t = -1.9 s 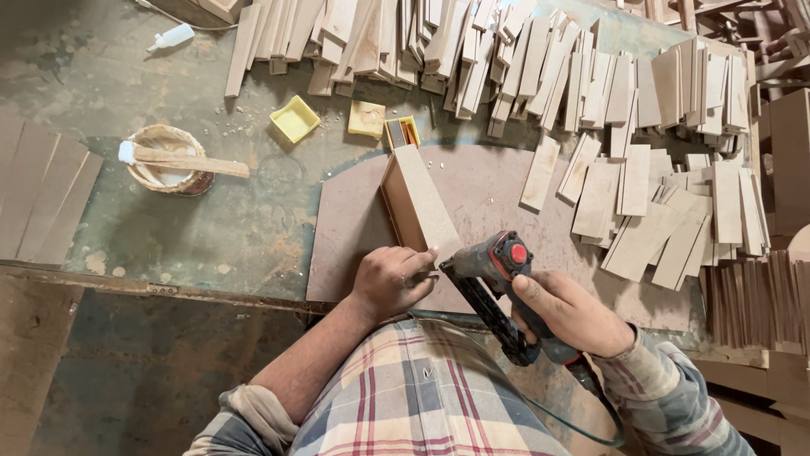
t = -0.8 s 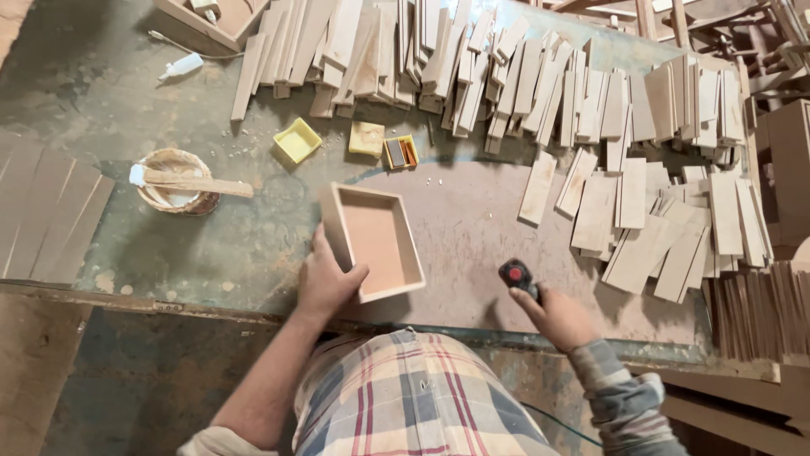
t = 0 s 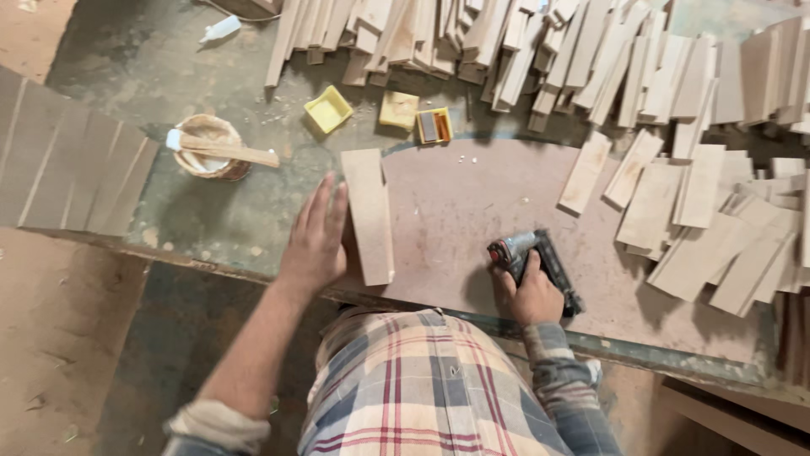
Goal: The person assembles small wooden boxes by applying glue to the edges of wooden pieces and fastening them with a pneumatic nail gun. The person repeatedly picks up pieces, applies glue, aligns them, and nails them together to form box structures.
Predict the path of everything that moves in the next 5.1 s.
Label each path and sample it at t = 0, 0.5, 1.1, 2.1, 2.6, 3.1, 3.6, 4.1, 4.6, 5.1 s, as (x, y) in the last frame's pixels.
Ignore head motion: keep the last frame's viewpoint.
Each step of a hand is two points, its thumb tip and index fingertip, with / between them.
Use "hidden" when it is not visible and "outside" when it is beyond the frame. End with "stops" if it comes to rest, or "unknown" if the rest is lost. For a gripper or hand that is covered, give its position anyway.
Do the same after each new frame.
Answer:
small wooden box: (366, 217) (380, 215) (417, 212) (428, 209) (425, 207) (428, 208) stops
pneumatic nail gun: (534, 266) (533, 271) (533, 271) (533, 271) (533, 271) (533, 271) (532, 270) (543, 283) (541, 304) (526, 313)
left hand: (331, 234)/(341, 181) (381, 289)/(380, 261) (423, 290)/(426, 271) (437, 278)/(441, 261) (437, 279)/(439, 262) (437, 279)/(441, 261) (443, 279)/(440, 265) (445, 276)/(441, 269) (454, 277)/(442, 273) (455, 279)/(449, 271)
right hand: (500, 273)/(535, 251) (397, 287)/(396, 260) (440, 279)/(435, 266) (461, 318)/(465, 274) (451, 276)/(450, 260) (456, 280)/(460, 252) (500, 298)/(516, 268) (542, 283)/(541, 281) (573, 299)/(557, 327) (562, 299)/(550, 342)

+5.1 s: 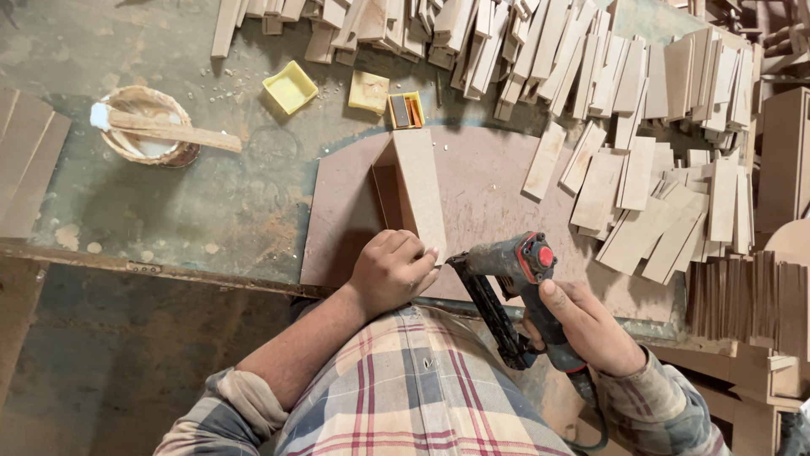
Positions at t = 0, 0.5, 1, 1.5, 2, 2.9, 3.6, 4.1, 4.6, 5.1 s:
pneumatic nail gun: (511, 294) (512, 296) (512, 294) (505, 293) (523, 290) (504, 244) (496, 245) (485, 268) (508, 289) (497, 281)
left hand: (435, 264)/(429, 256) (439, 266)/(435, 255) (439, 274)/(439, 244) (440, 275)/(440, 237) (436, 282)/(432, 239) (383, 241)/(370, 207) (417, 257)/(414, 256) (426, 263)/(413, 260) (423, 256)/(420, 252) (422, 253)/(422, 250)
right hand: (544, 278)/(531, 319) (544, 285)/(534, 326) (550, 281)/(527, 309) (543, 283)/(525, 308) (554, 283)/(532, 296) (416, 253)/(414, 228) (453, 261)/(493, 223) (474, 282)/(487, 272) (525, 286)/(528, 320) (508, 272)/(525, 316)

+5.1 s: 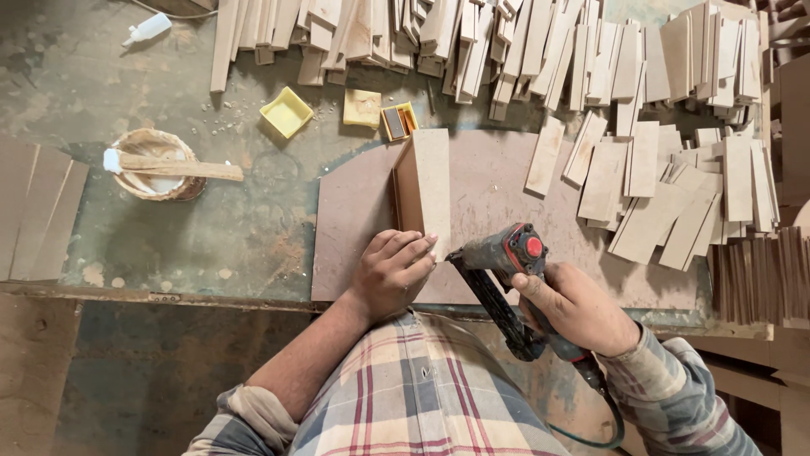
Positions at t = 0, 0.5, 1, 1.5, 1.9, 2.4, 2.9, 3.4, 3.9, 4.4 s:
small wooden box: (424, 191) (426, 189) (425, 189) (428, 189) (428, 186) (387, 202) (407, 206) (271, 214) (120, 178) outside
pneumatic nail gun: (506, 282) (505, 281) (502, 283) (496, 283) (486, 285) (527, 249) (533, 264) stops
left hand: (431, 260)/(430, 257) (431, 259)/(432, 256) (425, 261)/(433, 232) (426, 261)/(434, 232) (426, 260)/(435, 225) (401, 268)/(343, 213) (363, 292)/(328, 241) (198, 358)/(126, 320) outside outside
right hand: (516, 273)/(538, 316) (515, 276)/(543, 312) (515, 274)/(535, 313) (517, 271)/(534, 310) (504, 272)/(533, 311) (502, 254)/(531, 250) (457, 216)/(454, 214) (341, 218)/(331, 210) (239, 187)/(220, 154) outside

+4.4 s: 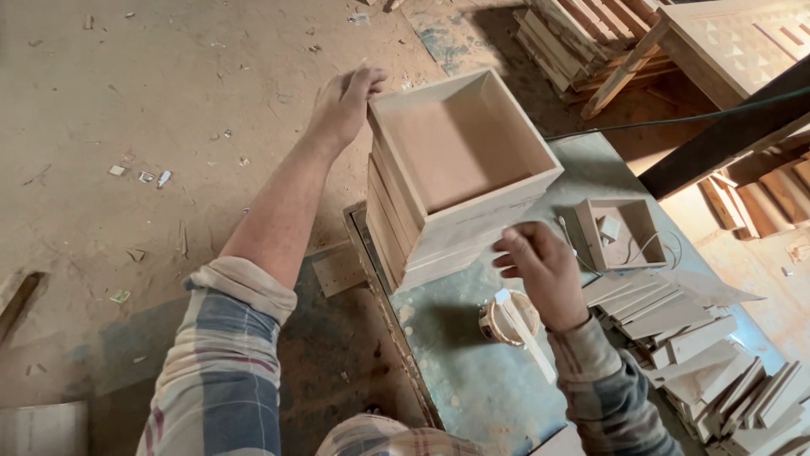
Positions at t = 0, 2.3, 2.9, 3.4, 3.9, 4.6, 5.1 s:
small wooden box: (462, 152) (369, 61) stops
left hand: (368, 57)/(385, 71) (396, 361)/(393, 361) outside outside outside outside outside
right hand: (509, 235)/(503, 235) outside outside outside outside outside outside

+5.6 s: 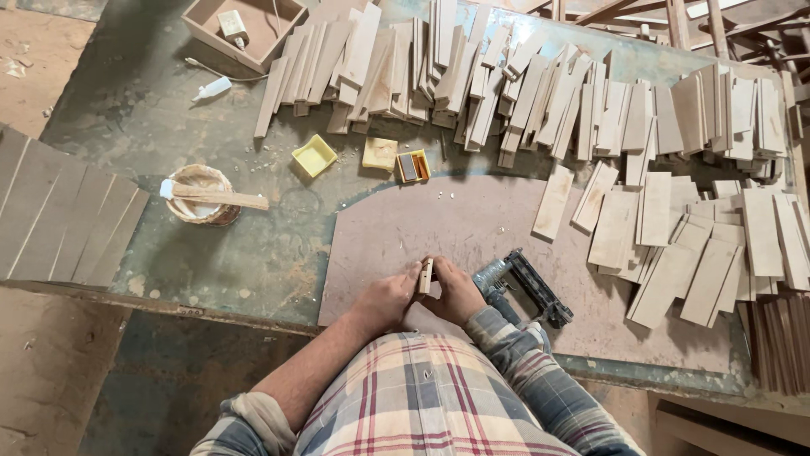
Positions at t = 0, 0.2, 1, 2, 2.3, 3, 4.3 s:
wooden glue stick: (215, 196) (215, 196) (215, 196) (377, 261) (410, 273) (440, 265) (444, 261)
grooved wooden strip: (428, 276) (426, 274) (287, 328) (347, 253) (397, 256) (393, 270) (370, 253)
grooved wooden strip: (423, 276) (421, 275) (297, 324) (351, 246) (399, 247) (392, 260) hidden
left hand: (409, 294)/(418, 262) (419, 308)/(409, 277) (306, 333)/(300, 341) (357, 271)/(340, 269) (401, 268)/(386, 268) (397, 279)/(381, 282) (337, 249)/(343, 261)
right hand: (419, 295)/(425, 260) (421, 293)/(423, 259) (336, 260)/(334, 234) (420, 283)/(402, 256) (449, 299)/(431, 275) (468, 286)/(448, 265) (456, 286)/(451, 264)

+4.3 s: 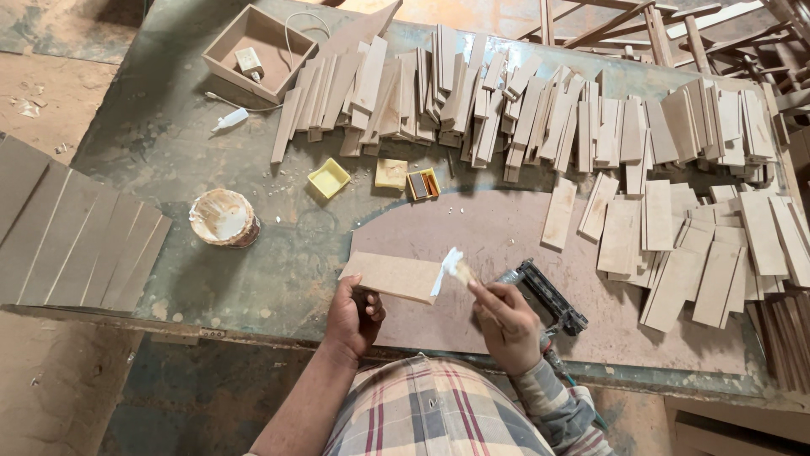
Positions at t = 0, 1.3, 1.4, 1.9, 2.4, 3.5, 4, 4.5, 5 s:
wooden glue stick: (470, 280) (438, 308) (433, 295) (261, 220) stops
grooved wooden strip: (392, 276) (365, 275) (350, 286) (233, 361) (347, 278) (422, 283) (443, 291) (476, 291) (440, 305)
thin square MDF panel: hidden hidden hidden hidden hidden outside outside (533, 256) (456, 304)
left hand: (358, 274)/(364, 286) (335, 288)/(344, 296) (317, 296)/(326, 304) (212, 383)/(226, 381) (341, 284)/(340, 287) (429, 297)/(420, 261) (444, 306)/(444, 271) (461, 281)/(463, 269) (401, 316)/(401, 312)
right hand: (479, 306)/(473, 284) (461, 325)/(446, 306) (446, 306)/(433, 286) (284, 229)/(273, 214) (366, 322)/(365, 282) (690, 322)/(706, 312) outside (570, 285)/(569, 279) (484, 319)/(481, 310)

